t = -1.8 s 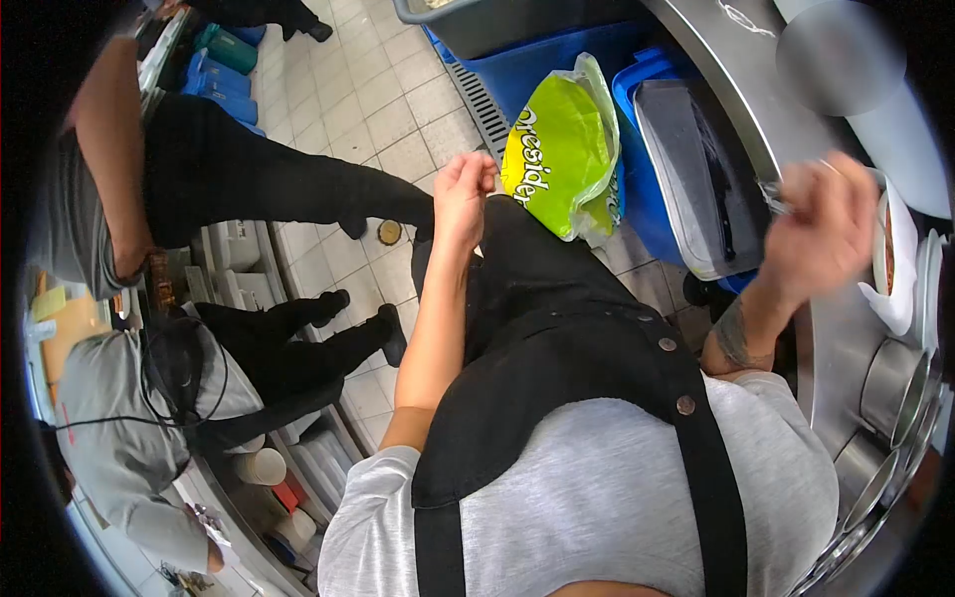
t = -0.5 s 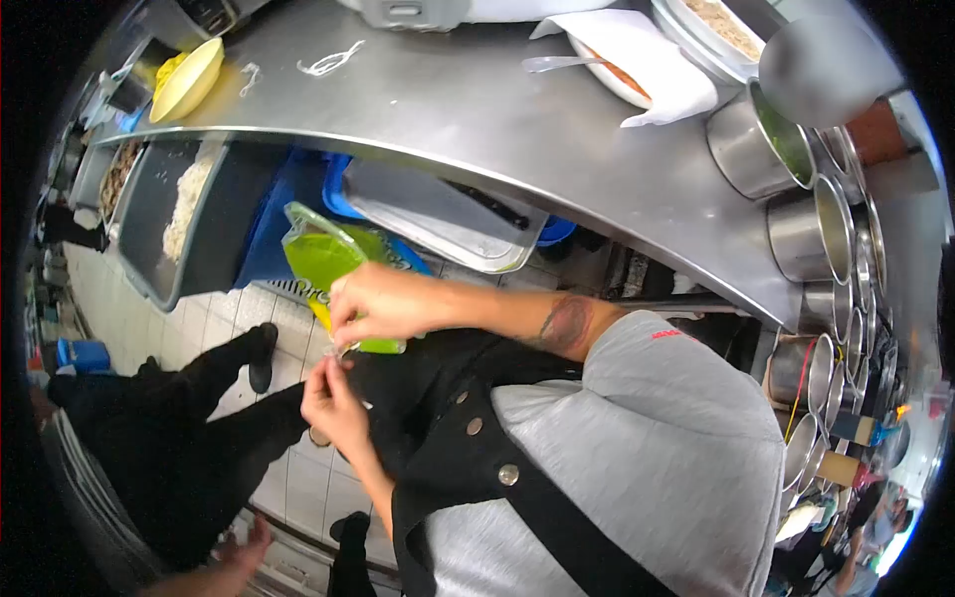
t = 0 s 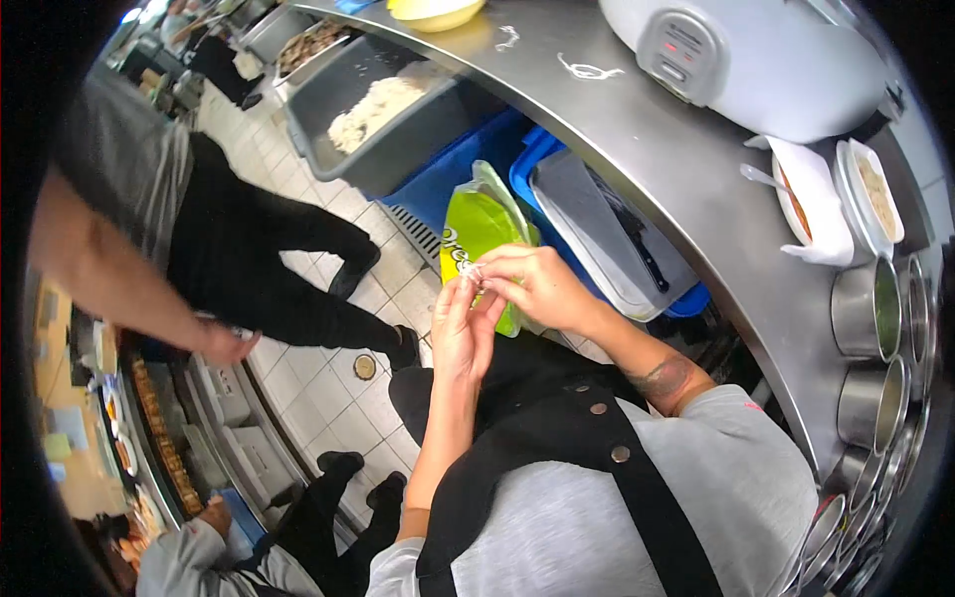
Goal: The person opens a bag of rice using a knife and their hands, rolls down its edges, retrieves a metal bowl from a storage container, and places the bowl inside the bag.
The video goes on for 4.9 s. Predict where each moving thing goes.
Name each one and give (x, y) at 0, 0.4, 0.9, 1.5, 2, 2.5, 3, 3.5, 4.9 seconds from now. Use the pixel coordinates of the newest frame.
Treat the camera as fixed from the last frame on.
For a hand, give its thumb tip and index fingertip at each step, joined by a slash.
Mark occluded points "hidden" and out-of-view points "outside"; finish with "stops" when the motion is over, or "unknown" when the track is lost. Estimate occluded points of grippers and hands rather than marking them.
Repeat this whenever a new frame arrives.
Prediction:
green and yellow rice bag: (482, 231) (482, 231) (482, 231) (482, 231) (482, 231) (482, 231) (482, 231) (482, 231) (494, 253)
white string piece: (473, 275) (473, 199) (570, 62) (494, 31) hidden hidden hidden hidden hidden
tangled white string: (589, 69) (589, 69) (574, 60) (503, 29) stops
left hand: (464, 282)/(471, 273) (427, 258)/(431, 242) (393, 326)/(398, 321) (424, 349)/(429, 345) (442, 362)/(443, 358) (442, 372)/(440, 367) (442, 378)/(441, 374) (454, 374)/(453, 370) (502, 212)/(458, 211)
right hand: (490, 285)/(481, 274) (547, 88)/(553, 77) (579, 66)/(586, 56) (503, 36)/(505, 28) (474, 33)/(464, 12) (495, 255)/(500, 256) (455, 215)/(458, 222) outside (519, 304)/(516, 285)

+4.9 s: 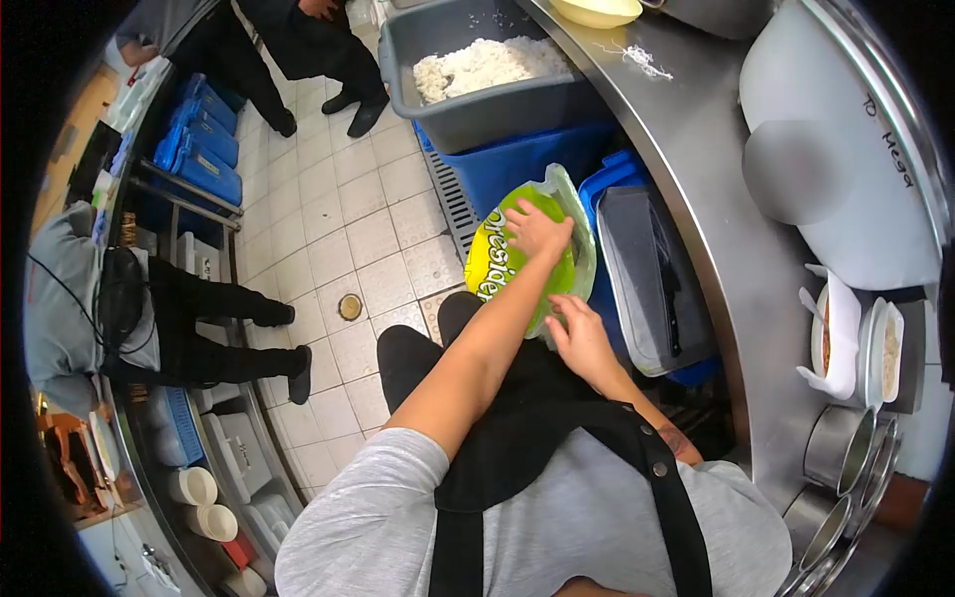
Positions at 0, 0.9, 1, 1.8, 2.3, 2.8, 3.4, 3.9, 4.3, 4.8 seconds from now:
left hand: (562, 222)/(520, 202) (474, 170)/(478, 162) (498, 174)/(501, 160) (537, 185)/(541, 192) (529, 187)/(536, 191) (536, 185)/(542, 182) (539, 189)/(547, 179) (510, 308)/(507, 286) (509, 369)/(517, 357) (486, 317)/(484, 314)
right hand: (552, 320)/(555, 301) (570, 189)/(574, 173) (570, 188)/(573, 177) (551, 208)/(551, 202) (554, 178)/(558, 178) (556, 171)/(560, 168) (598, 138)/(606, 134) (587, 294)/(597, 273) (601, 295)/(605, 284) (597, 282)/(603, 268)

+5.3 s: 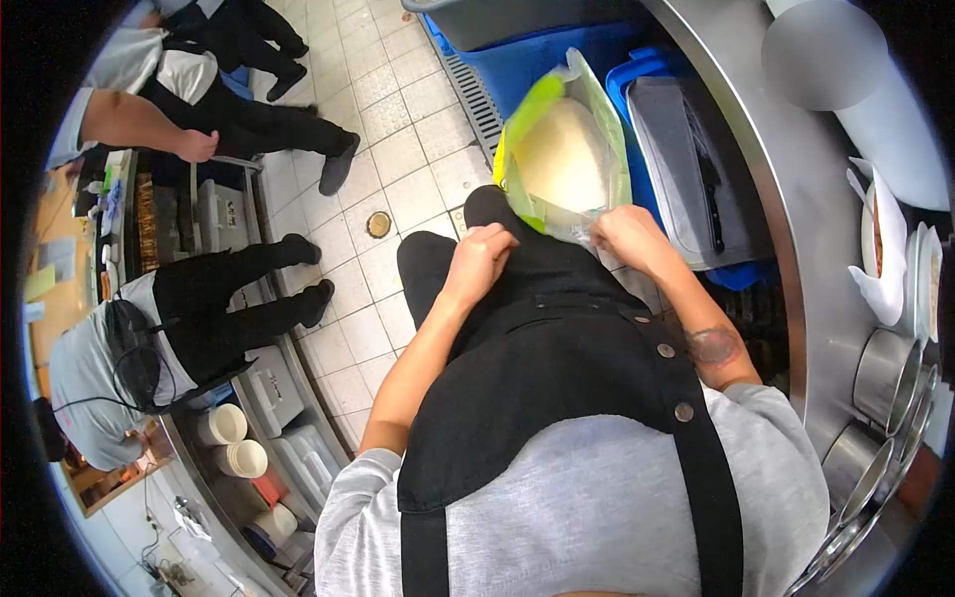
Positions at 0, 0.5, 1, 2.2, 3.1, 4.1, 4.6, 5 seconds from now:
green and yellow rice bag: (564, 154) (555, 150) (545, 156) (536, 168) (543, 154) (548, 153) stops
left hand: (505, 249)/(508, 245) (546, 204)/(509, 188) (489, 187)/(504, 182) (523, 119)/(519, 115) (488, 134)/(481, 131) (456, 131)/(474, 120) (508, 173)/(507, 170) (497, 181)/(508, 172)
right hand: (605, 239)/(600, 236) (590, 254)/(581, 256) (572, 223)/(575, 211) (563, 110)/(557, 120) (599, 180)/(615, 171) (641, 166)/(621, 160) (619, 191)/(607, 193) (625, 192)/(612, 184)

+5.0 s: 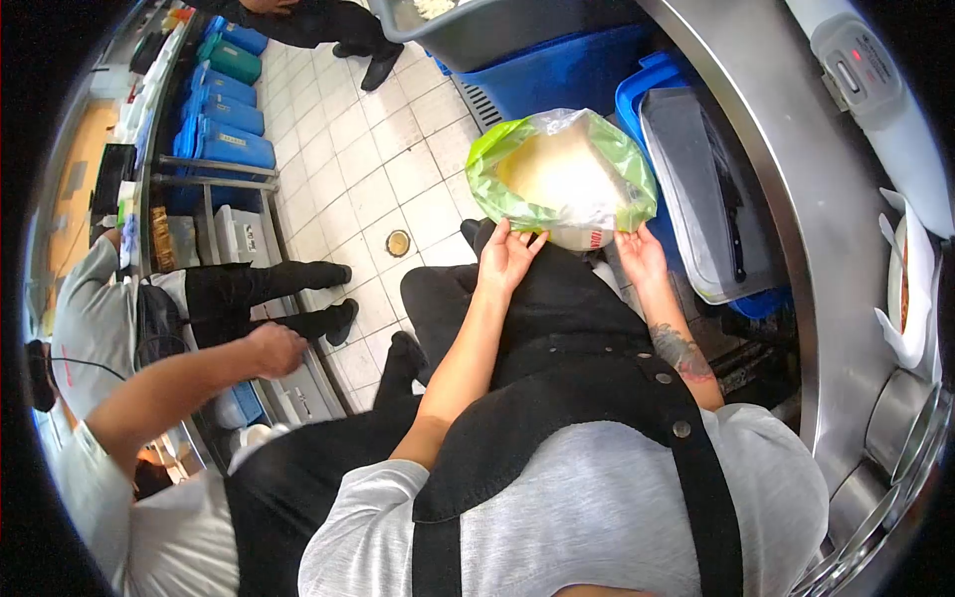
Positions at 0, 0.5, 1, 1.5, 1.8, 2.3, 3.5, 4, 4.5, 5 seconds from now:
green and yellow rice bag: (561, 179) (568, 180) (556, 182) (556, 181) (565, 185) (556, 177) (543, 168) (569, 181) (560, 173) (563, 167)
left hand: (507, 218)/(518, 206) (514, 207)/(533, 195) (488, 177)/(467, 166) (495, 154)/(483, 145) (513, 161)/(524, 162) (494, 173)/(475, 174) (505, 199)/(493, 205) (509, 194)/(522, 185) (488, 158)/(479, 155) (517, 100)/(530, 109)
right hand: (642, 219)/(628, 209) (640, 224)/(628, 211) (616, 222)/(618, 193) (525, 118)/(525, 117) (531, 121)/(544, 123) (537, 101)/(531, 88) (602, 171)/(615, 147) (645, 196)/(631, 188) (631, 186)/(642, 185) (632, 156)/(610, 162)

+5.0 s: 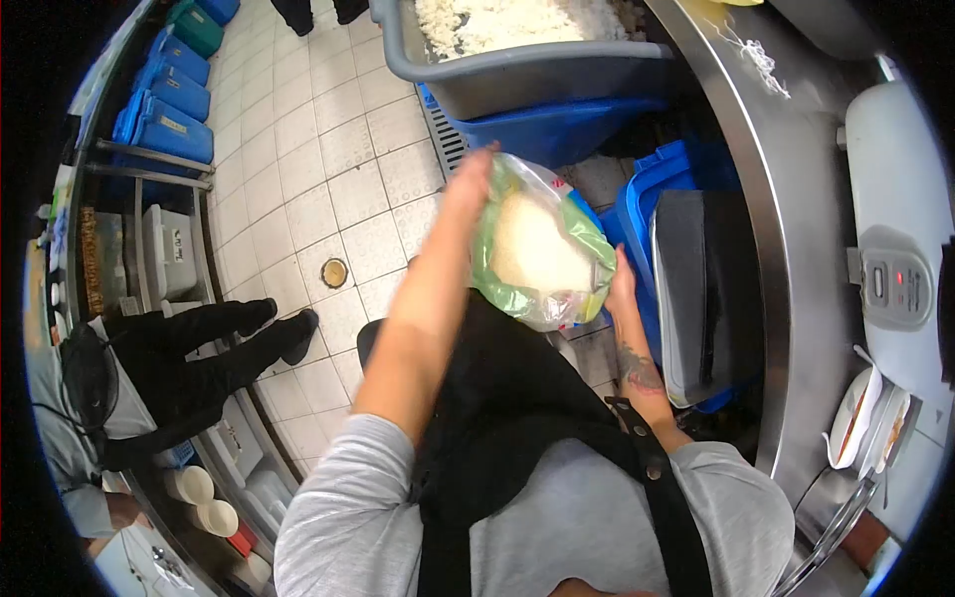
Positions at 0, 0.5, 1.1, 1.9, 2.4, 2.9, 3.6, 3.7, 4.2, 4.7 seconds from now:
green and yellow rice bag: (543, 243) (530, 240) (536, 244) (548, 253) (539, 257) (531, 264) (488, 270) (475, 271) (427, 265) (425, 249)
left hand: (504, 154)/(517, 167) (488, 230)/(459, 218) (504, 294)/(510, 280) (509, 224)/(497, 228) (473, 223)/(492, 226) (493, 236)/(492, 232) (450, 273)/(453, 265) (435, 292)/(437, 284) (416, 317)/(415, 309) (356, 240)/(341, 243)
right hand: (619, 244)/(594, 244) (592, 250)/(606, 234) (594, 159)/(590, 173) (530, 355)/(533, 325) (555, 339)/(550, 338) (537, 208)/(541, 175) (461, 212)/(467, 208) (429, 225)/(434, 221) (348, 274)/(344, 280) (450, 227)/(461, 203)

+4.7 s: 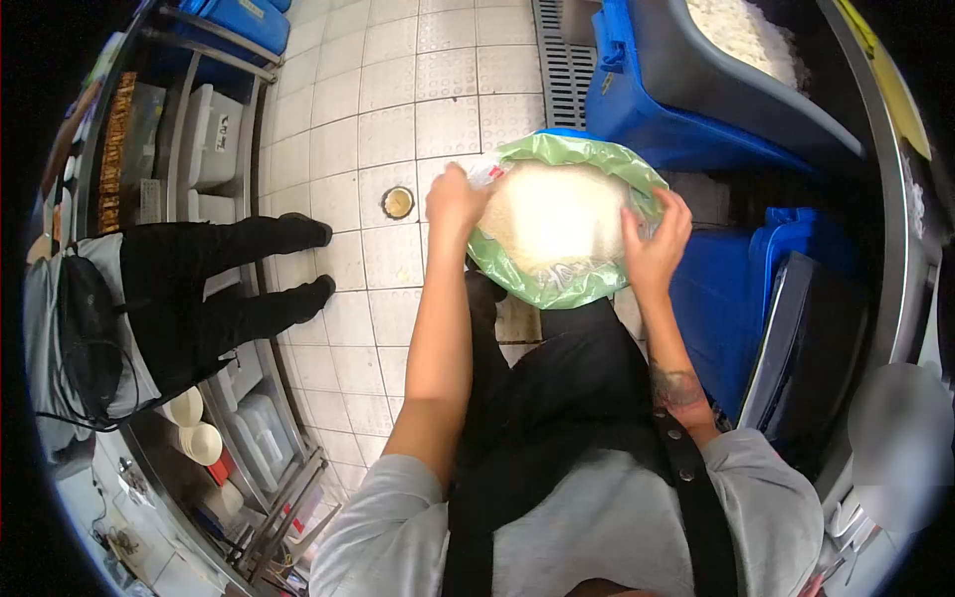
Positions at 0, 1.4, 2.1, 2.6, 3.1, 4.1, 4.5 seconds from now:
green and yellow rice bag: (561, 218) (554, 165) (548, 170) stops
black-handled knife: (804, 402) (804, 402) (793, 395) (798, 409) (701, 334) (462, 12) (366, 12)
left hand: (487, 181)/(463, 177) (521, 198)/(508, 208) (575, 329)/(566, 326) (496, 352)/(501, 362) (471, 334)/(473, 347) (289, 446)/(308, 460) (209, 346)/(223, 355)
right hand: (623, 212)/(645, 192) (621, 238)/(650, 228) (770, 405)/(790, 396) (774, 423)/(781, 406) (694, 373)/(694, 350) (576, 84)/(561, 51) (438, 53)/(444, 28)

